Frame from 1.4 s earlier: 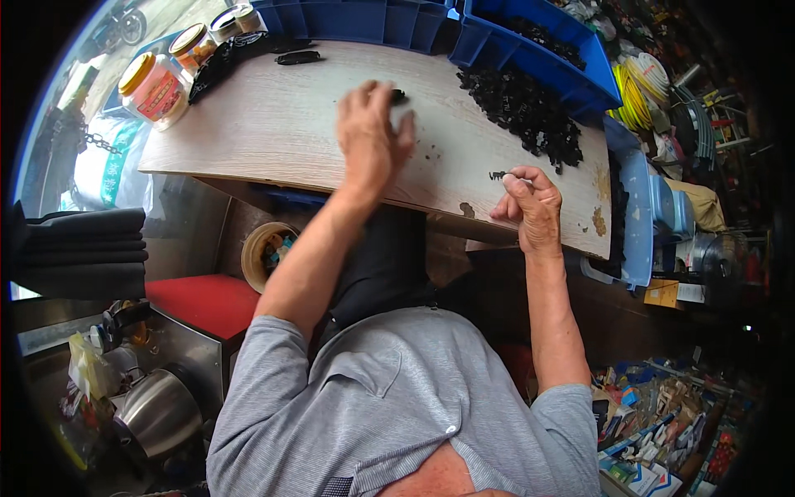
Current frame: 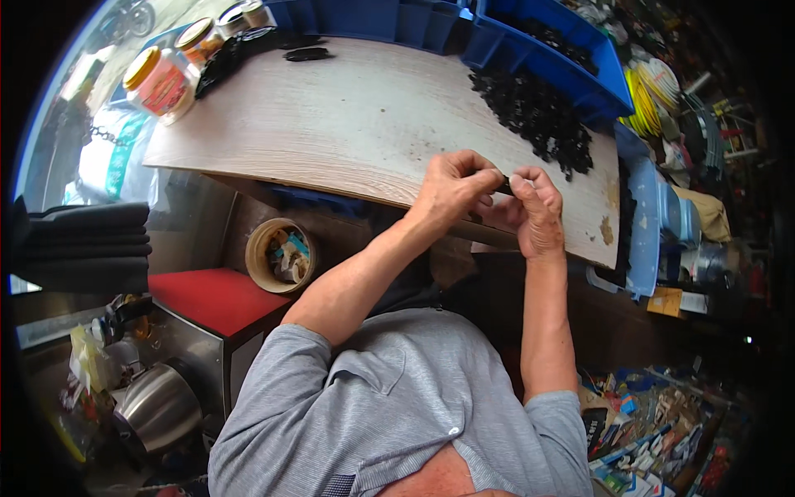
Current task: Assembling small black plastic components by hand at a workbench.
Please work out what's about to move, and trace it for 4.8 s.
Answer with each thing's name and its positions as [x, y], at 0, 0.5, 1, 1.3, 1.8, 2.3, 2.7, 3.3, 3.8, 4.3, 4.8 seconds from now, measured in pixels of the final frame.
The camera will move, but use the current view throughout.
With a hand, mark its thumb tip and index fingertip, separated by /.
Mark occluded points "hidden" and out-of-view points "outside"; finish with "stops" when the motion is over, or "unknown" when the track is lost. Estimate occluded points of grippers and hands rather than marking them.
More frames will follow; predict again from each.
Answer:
oblong black plastic housing: [307, 55] [307, 55] [332, 53] [346, 63] [356, 70] [349, 74] [349, 74] [349, 74] [405, 105] [492, 181] [506, 192]
small black plastic insert: hidden hidden hidden [567, 177] [567, 175] [546, 180] [522, 185] [521, 186] [522, 181] [513, 178] hidden
left hand: [497, 173]/[495, 178] [480, 170]/[477, 163] [321, 65]/[327, 47] [339, 76]/[339, 59] [365, 82]/[364, 67] [536, 178]/[528, 179] [514, 179]/[514, 177] [407, 89]/[387, 75] [394, 118]/[395, 101] [491, 188]/[492, 174] [506, 184]/[502, 183]
right hand: [517, 176]/[515, 178] [525, 184]/[526, 208] [624, 192]/[614, 199] [578, 175]/[577, 182] [568, 179]/[570, 185] [533, 189]/[534, 191] [524, 193]/[528, 184] [533, 191]/[533, 187] [536, 184]/[534, 183] [527, 182]/[525, 177] [521, 185]/[521, 177]

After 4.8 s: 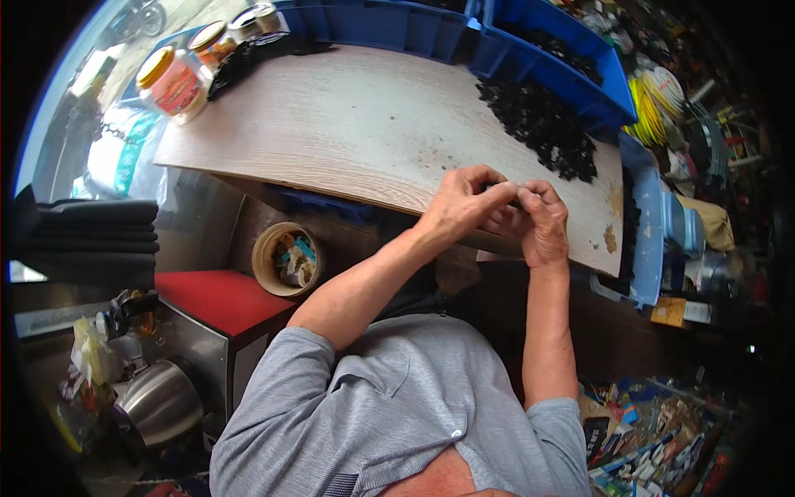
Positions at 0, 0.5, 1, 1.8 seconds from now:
oblong black plastic housing: [511, 199] [507, 198] [577, 194] hidden
oblong black plastic housing: [314, 48] [314, 48] [333, 54] [366, 66]
left hand: [510, 191]/[507, 190] [503, 189]/[501, 194] [348, 68]/[346, 47] [355, 72]/[359, 59]
right hand: [525, 192]/[526, 185] [519, 189]/[520, 212] [600, 200]/[586, 232] [562, 157]/[562, 162]

